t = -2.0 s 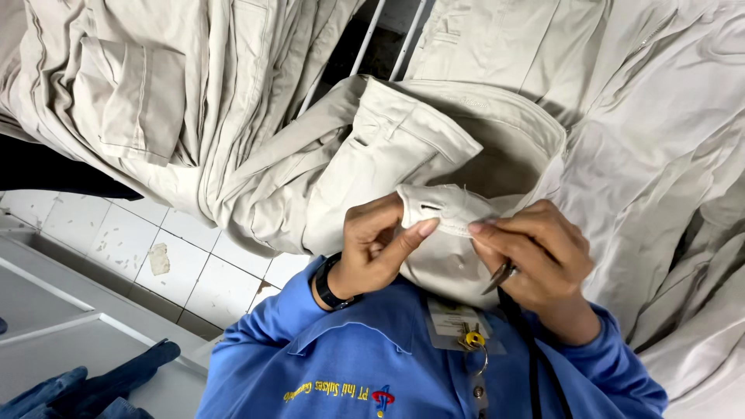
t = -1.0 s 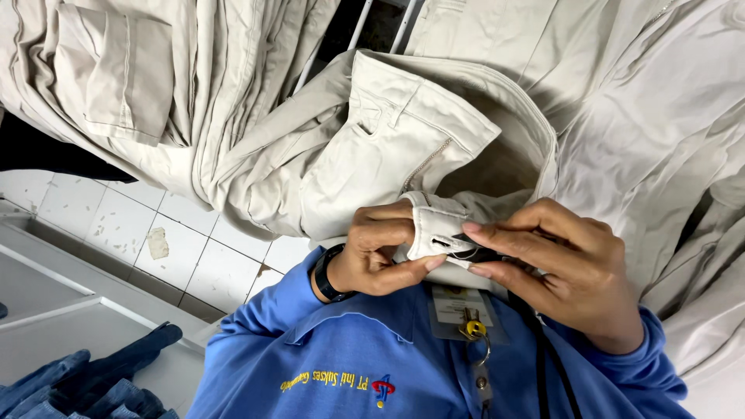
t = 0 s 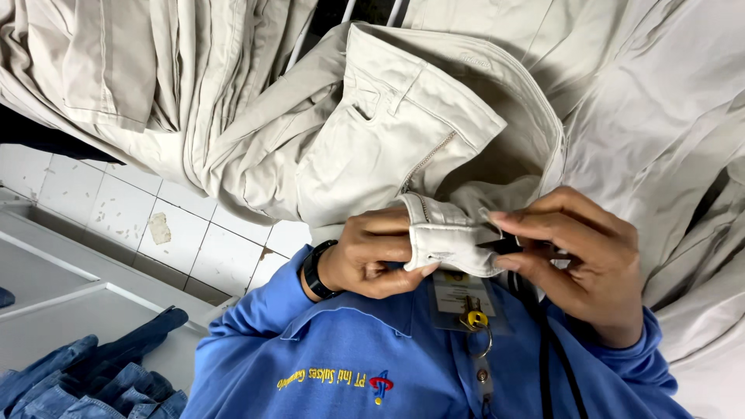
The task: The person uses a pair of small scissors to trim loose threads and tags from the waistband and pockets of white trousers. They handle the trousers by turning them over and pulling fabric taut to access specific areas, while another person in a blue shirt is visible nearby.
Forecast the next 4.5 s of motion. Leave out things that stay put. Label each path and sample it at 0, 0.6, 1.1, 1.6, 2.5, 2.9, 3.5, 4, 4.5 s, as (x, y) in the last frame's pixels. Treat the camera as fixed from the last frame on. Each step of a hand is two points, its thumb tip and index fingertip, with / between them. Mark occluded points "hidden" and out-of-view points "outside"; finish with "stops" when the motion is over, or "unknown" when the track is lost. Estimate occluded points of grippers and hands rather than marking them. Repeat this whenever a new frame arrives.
off-white trousers: (407, 151) (406, 155) (428, 163) (467, 181) (463, 183) (434, 189) (610, 107) (542, 121) (568, 98)
small black thread scissors: (512, 246) (487, 249) (493, 211) (579, 185) (626, 177) (640, 211) outside (659, 226) (624, 221)
left hand: (435, 269)/(419, 274) (426, 284)/(427, 278) (465, 157)/(476, 134) (461, 145)/(433, 151) (387, 165)/(375, 164) (322, 120)/(348, 103) (413, 14)/(429, 0) (434, 154)/(442, 116) (555, 109)/(566, 101)
right hand: (499, 265)/(503, 223) (487, 265)/(484, 238) (483, 221)/(479, 196) (555, 189)/(573, 161) (556, 188)/(641, 125) (606, 201)/(603, 185) outside (617, 227)/(632, 199) (575, 228)/(605, 184)

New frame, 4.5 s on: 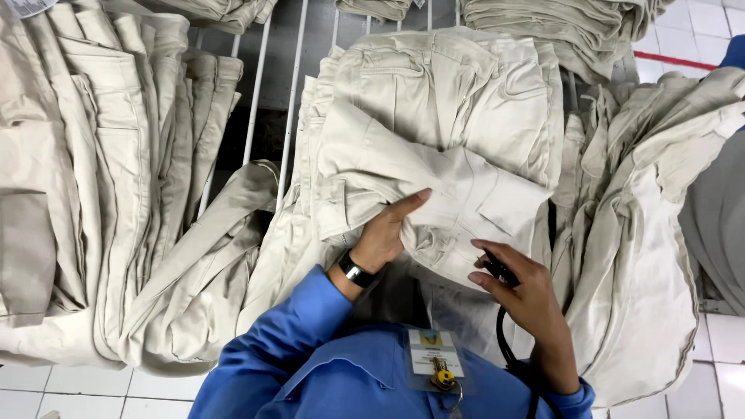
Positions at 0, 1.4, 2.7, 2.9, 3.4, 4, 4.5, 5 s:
off-white trousers: (431, 192) (440, 255) (432, 246) (433, 244) (423, 226) (433, 229) stops
small black thread scissors: (497, 269) (495, 295) (535, 296) (541, 306) (528, 250) (437, 303) (478, 309) (456, 304)
left hand: (424, 202)/(431, 193) (421, 276)/(448, 269) (439, 269)/(464, 264) (449, 273)/(483, 275) (421, 294)/(435, 281) (434, 305)/(438, 271) (427, 300)/(424, 255) (432, 299)/(443, 271)
right hand: (470, 284)/(474, 246) (489, 301)/(507, 294) (549, 351)/(521, 281) (485, 319)/(551, 241) (491, 265)/(522, 214) (436, 315)/(446, 298) (448, 298)/(446, 310) (442, 316)/(449, 279)

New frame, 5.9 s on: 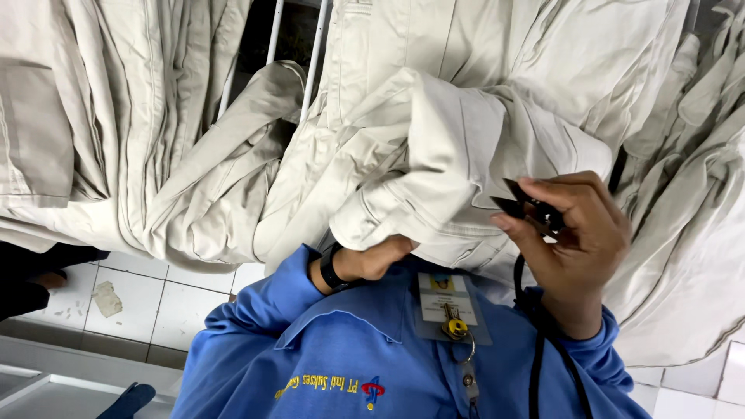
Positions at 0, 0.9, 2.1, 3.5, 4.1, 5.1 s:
off-white trousers: (454, 163) (450, 175) (441, 144) (460, 138) (367, 156) (406, 139)
small black thread scissors: (530, 209) (505, 213) (549, 193) (514, 226) (508, 223) (505, 137)
left hand: (412, 250)/(419, 241) (384, 253)/(395, 231) (425, 197)/(430, 176) (457, 193)/(460, 163) (384, 212)/(375, 177) (342, 123)/(377, 99)
right hand: (497, 220)/(533, 192) (475, 236)/(490, 200) (525, 189)/(537, 176) (482, 197)/(487, 187) (477, 231)/(472, 202) (469, 122)/(480, 118)

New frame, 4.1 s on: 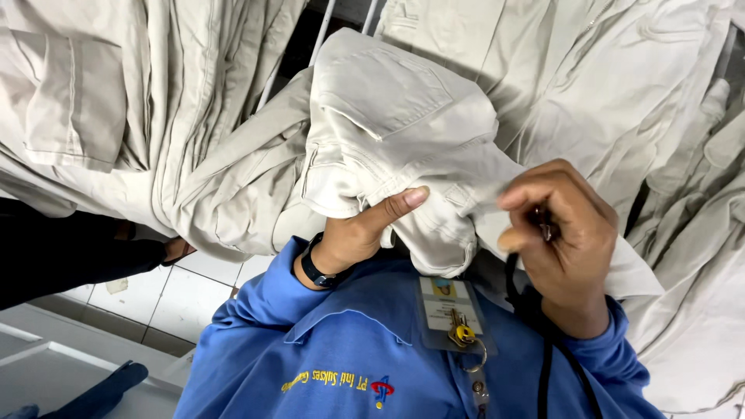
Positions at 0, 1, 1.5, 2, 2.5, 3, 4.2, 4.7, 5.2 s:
off-white trousers: (413, 151) (444, 146) (446, 145) (435, 152) (447, 160) (477, 149) (472, 134) (474, 127) (464, 149)
small black thread scissors: (544, 225) (540, 155) (550, 104) (570, 127) (527, 229) (645, 195) (638, 119) (528, 139) (613, 150)
left hand: (422, 205)/(418, 172) (387, 123)/(421, 107) (433, 169)/(447, 166) (457, 236)/(468, 221) (460, 234)/(468, 217) (461, 199)/(457, 157) (431, 175)/(445, 174) (472, 159)/(497, 169) (480, 268)/(497, 257)
right hand: (514, 228)/(509, 204) (506, 137)/(517, 135) (491, 115)/(553, 134) (507, 152)/(563, 85) (511, 246)/(528, 226) (626, 167)/(628, 151) (606, 127)/(628, 111) (517, 147)/(524, 125) (574, 158)/(611, 116)

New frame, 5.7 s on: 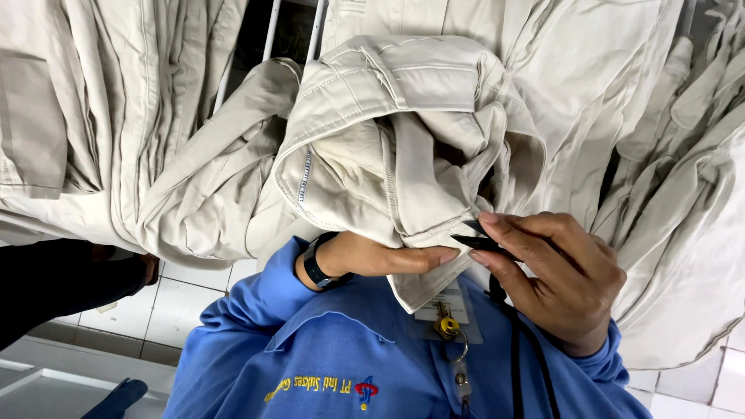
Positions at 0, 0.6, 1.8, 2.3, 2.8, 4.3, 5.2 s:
off-white trousers: (407, 157) (400, 158) (398, 163) (410, 176) (394, 178) (457, 208) (465, 198)
small black thread scissors: (487, 240) (519, 246) (477, 257) (507, 219) (558, 173) (564, 276) (586, 217)
left hand: (422, 253)/(449, 247) (412, 241)/(443, 250) (400, 247)/(414, 251) (378, 258)/(393, 240) (299, 196)/(277, 175) (447, 210)/(463, 215) (453, 204)/(451, 180)
right hand: (474, 251)/(490, 226) (511, 266)/(502, 227) (478, 272)/(470, 244) (490, 233)/(497, 206) (520, 171)/(557, 148) (500, 228)/(512, 209) (543, 189)/(551, 154)

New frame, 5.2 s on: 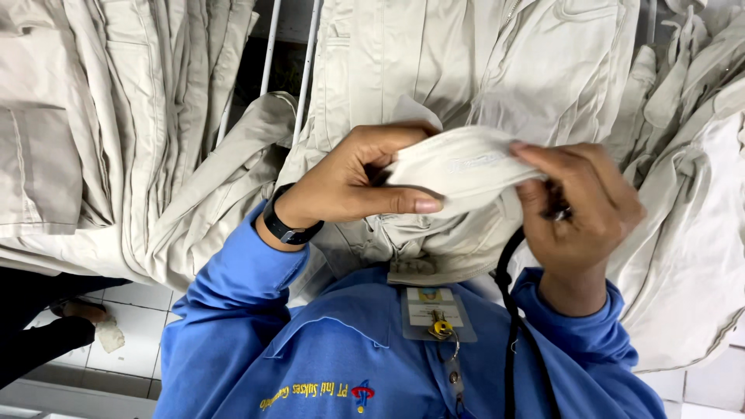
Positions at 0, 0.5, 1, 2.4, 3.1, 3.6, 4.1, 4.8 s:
off-white trousers: (448, 198) (465, 176) (457, 183) (451, 180) (457, 187) (455, 177) (461, 158) (495, 148)
small black thread scissors: (558, 207) (656, 116) (565, 241) (478, 218) (500, 227) (530, 242) (511, 207) (553, 204)
left hand: (436, 202)/(433, 183) (383, 169)/(365, 190) (409, 179)/(402, 200) (426, 182)/(416, 199) (439, 217)/(423, 215) (437, 193)/(415, 197) (447, 193)/(430, 192) (484, 193)/(487, 194)
right hand: (516, 185)/(522, 155) (647, 79)/(645, 80) (519, 197)/(532, 198) (468, 229)/(485, 193) (485, 255)/(503, 207) (465, 241)/(486, 215) (452, 211)/(460, 208) (493, 193)/(505, 165)

